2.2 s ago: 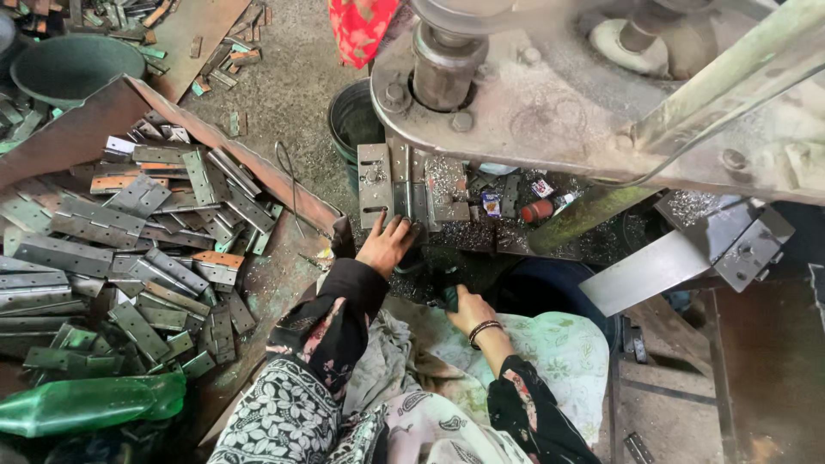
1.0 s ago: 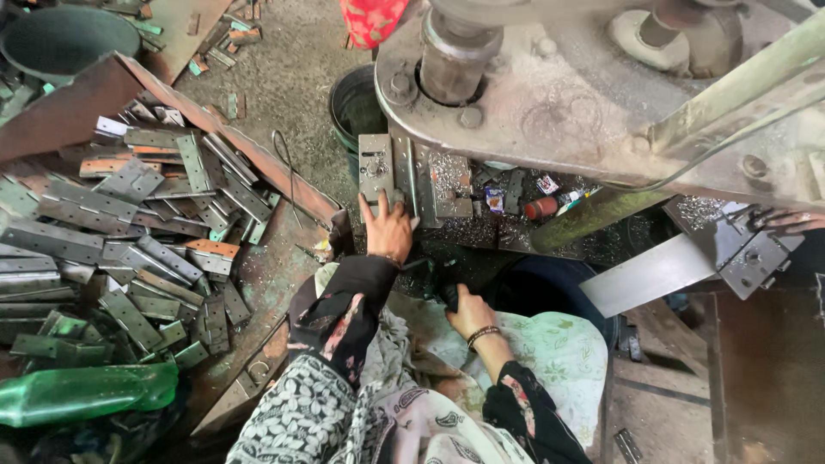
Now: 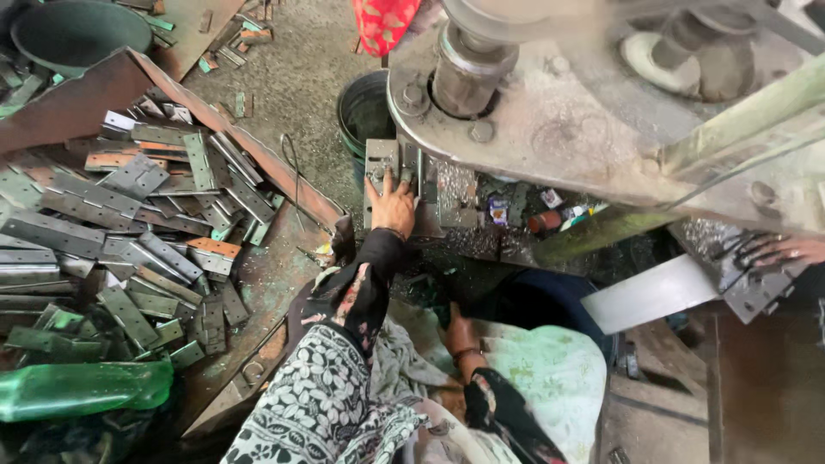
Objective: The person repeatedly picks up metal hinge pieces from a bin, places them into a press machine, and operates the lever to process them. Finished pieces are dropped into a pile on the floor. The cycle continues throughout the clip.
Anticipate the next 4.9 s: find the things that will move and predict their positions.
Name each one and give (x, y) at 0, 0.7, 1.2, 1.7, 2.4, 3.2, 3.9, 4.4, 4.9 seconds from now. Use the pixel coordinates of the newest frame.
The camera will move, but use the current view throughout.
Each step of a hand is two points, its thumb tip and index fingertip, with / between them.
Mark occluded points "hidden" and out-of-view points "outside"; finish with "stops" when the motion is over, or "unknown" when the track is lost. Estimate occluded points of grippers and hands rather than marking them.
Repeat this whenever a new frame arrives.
gray steel hinge: (419, 174) (416, 165) (417, 185) (422, 224) (420, 223) (418, 201) (417, 188) (420, 181) (419, 172)
left hand: (412, 197)/(411, 191) (411, 176)/(407, 174) (414, 217)/(408, 208) (414, 257)/(414, 241) (393, 218)/(382, 191) (413, 231)/(409, 219) (420, 213)/(411, 203) (419, 204)/(413, 195) (413, 194)/(412, 189)
right hand: (437, 318)/(454, 290) (434, 319)/(452, 290) (444, 327)/(455, 307) (445, 312)/(461, 292) (451, 252)/(451, 229) (433, 319)/(452, 290) (437, 321)/(453, 293) (441, 325)/(452, 307) (435, 322)/(453, 290)

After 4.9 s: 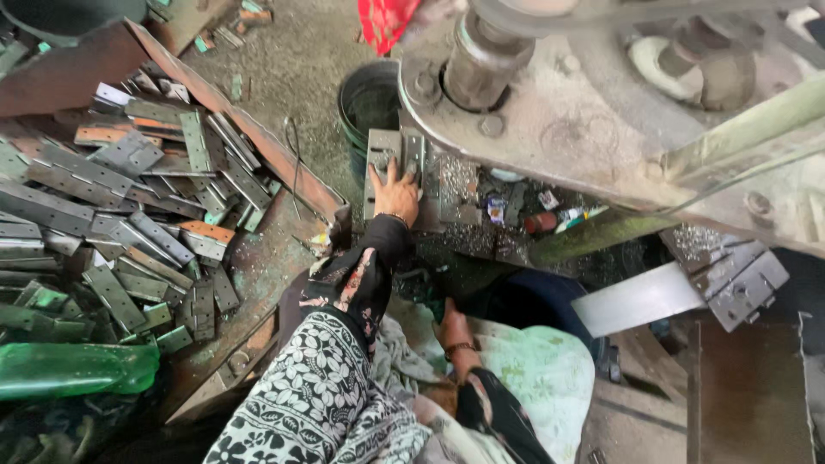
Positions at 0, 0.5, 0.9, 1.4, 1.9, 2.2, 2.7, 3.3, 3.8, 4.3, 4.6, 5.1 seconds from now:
black lever handle: (437, 308) (435, 304) (441, 297) (440, 279) (437, 282) (439, 287) (441, 294) (440, 304) (443, 299) (437, 309) (446, 300) (444, 303)
gray steel hinge: (420, 165) (418, 151) (418, 149) (418, 149) (418, 149) (418, 149) (418, 149) (419, 153) (419, 147) (418, 139) (419, 129) (418, 121)
brownish steel hinge: hidden hidden hidden (125, 277) (128, 270) (242, 241) (416, 206) (420, 193) (420, 194) (420, 195) (420, 183) (419, 176)
left hand: (415, 186)/(413, 181) (418, 172)/(410, 165) (385, 195)/(376, 181) (177, 252)/(141, 245) (155, 260)/(102, 255) (247, 246)/(202, 223) (418, 250)/(424, 232) (413, 228)/(435, 203) (417, 228)/(437, 206) (422, 224)/(409, 216) (424, 209)/(409, 206) (412, 212)/(410, 199)
right hand: (429, 315)/(447, 284) (429, 314)/(446, 285) (440, 310)/(455, 288) (448, 304)/(463, 290) (443, 307)/(457, 288) (440, 313)/(456, 294) (440, 315)/(455, 297) (442, 318)/(454, 292) (434, 325)/(447, 306) (432, 313)/(449, 286) (437, 321)/(450, 298) (437, 322)/(451, 301)

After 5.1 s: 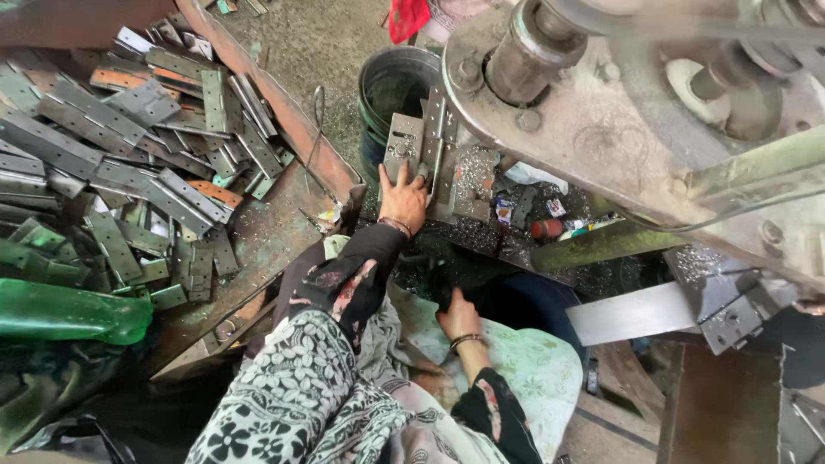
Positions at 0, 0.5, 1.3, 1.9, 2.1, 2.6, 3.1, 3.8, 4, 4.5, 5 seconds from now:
black lever handle: (442, 294) (435, 297) (437, 295) (441, 290) (441, 293) (455, 315) (446, 307) (436, 296) stops
brownish steel hinge: (436, 165) (441, 152) (442, 135) (433, 202) (438, 206) (467, 215) (426, 191) (432, 187) (433, 186) (433, 170) (439, 150)
left hand: (424, 200)/(423, 187) (434, 178)/(430, 171) (434, 157)/(429, 151) (421, 237)/(419, 225) (426, 234)/(426, 221) (434, 195)/(442, 183) (431, 231)/(425, 198) (427, 217)/(419, 211) (428, 215)/(419, 209) (428, 198)/(420, 194) (435, 173)/(431, 170)
right hand: (433, 312)/(448, 294) (432, 303)/(452, 279) (429, 303)/(449, 277) (442, 311)/(454, 293) (438, 302)/(457, 286) (468, 230)/(479, 218) (437, 256)/(441, 222) (428, 306)/(449, 281) stops

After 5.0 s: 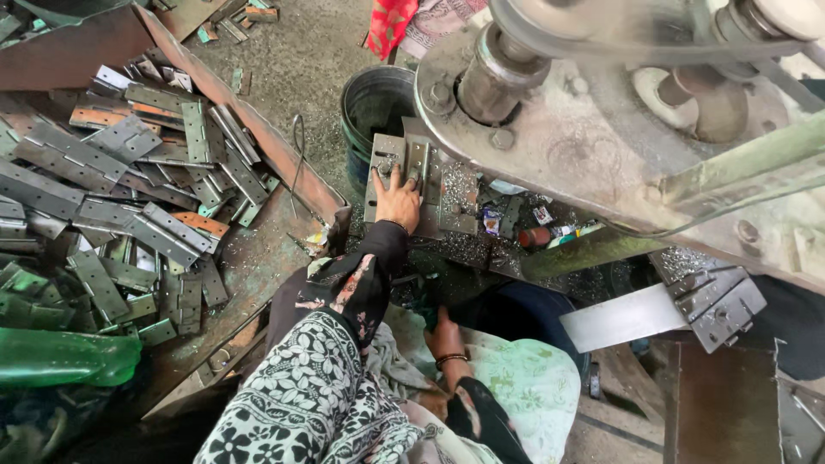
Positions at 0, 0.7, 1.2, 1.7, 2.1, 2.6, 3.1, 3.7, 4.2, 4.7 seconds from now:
black lever handle: (431, 314) (429, 314) (434, 308) (434, 289) (431, 291) (435, 304) (435, 303) (429, 316) stops
brownish steel hinge: (423, 169) (422, 152) (420, 156) (420, 156) (420, 156) (420, 156) (420, 156) (421, 148) (421, 140) (416, 132)
gray steel hinge: (169, 235) (169, 235) (169, 235) (154, 232) (146, 231) (386, 222) (413, 217) (419, 204) (420, 191) (420, 183)
left hand: (420, 192)/(416, 189) (417, 174)/(413, 171) (382, 201)/(372, 187) (163, 236)/(118, 240) (164, 225)/(108, 223) (369, 228)/(355, 190) (420, 255)/(407, 231) (414, 234)/(408, 230) (418, 212)/(407, 211) (410, 211)/(410, 202)
right hand: (426, 323)/(441, 297) (420, 324)/(440, 296) (434, 319)/(447, 300) (443, 312)/(456, 296) (436, 317)/(449, 297) (432, 324)/(448, 304) (433, 323)/(446, 307) (427, 322)/(442, 297) stops

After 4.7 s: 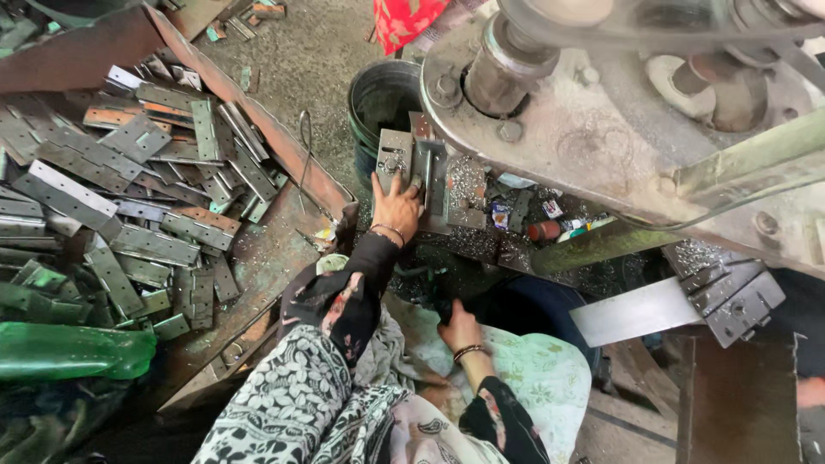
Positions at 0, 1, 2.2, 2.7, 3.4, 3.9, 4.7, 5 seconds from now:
black lever handle: (443, 307) (439, 308) (449, 299) (460, 328) (443, 302) (444, 306) (446, 300) (437, 309)
gray steel hinge: (428, 178) (431, 156) (427, 228) (459, 216) (428, 198) (427, 195) (430, 173) (431, 166)
left hand: (418, 205)/(418, 196) (425, 164)/(423, 164) (414, 239)/(420, 221) (410, 205)/(413, 182) (423, 233)/(415, 218) (423, 226)/(416, 211) (426, 196)/(422, 188) (423, 192)/(420, 187)
right hand: (436, 320)/(449, 294) (431, 316)/(447, 289) (444, 290)/(462, 270) (468, 234)/(481, 227) (429, 309)/(450, 280) (428, 325)/(445, 297) (435, 320)/(449, 299) (433, 311)/(448, 284)

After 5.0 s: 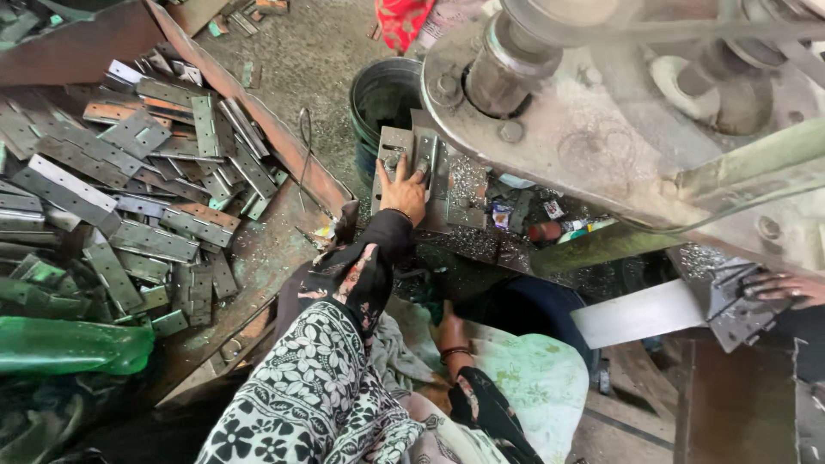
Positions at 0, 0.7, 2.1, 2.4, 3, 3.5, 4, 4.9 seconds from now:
black lever handle: (436, 309) (435, 310) (438, 286) (435, 289) (443, 300) (444, 300) (438, 309) (433, 313)
gray steel hinge: (432, 165) (433, 148) (429, 149) (429, 149) (429, 149) (429, 149) (430, 139) (424, 137)
orange and gray hinge: (200, 223) (200, 223) (190, 210) (219, 194) (412, 211) (426, 207) (426, 196) (423, 186)
left hand: (423, 191)/(420, 186) (423, 178)/(420, 169) (215, 193)/(214, 188) (188, 196)/(171, 158) (407, 228)/(379, 198) (436, 245)/(422, 220) (426, 232)/(417, 214) (421, 231)/(414, 220)
right hand: (431, 310)/(448, 284) (429, 310)/(448, 282) (447, 310)/(461, 293) (439, 313)/(452, 293) (438, 321)/(453, 301) (440, 320)/(453, 301) (437, 318)/(451, 293) (427, 316)/(446, 290)

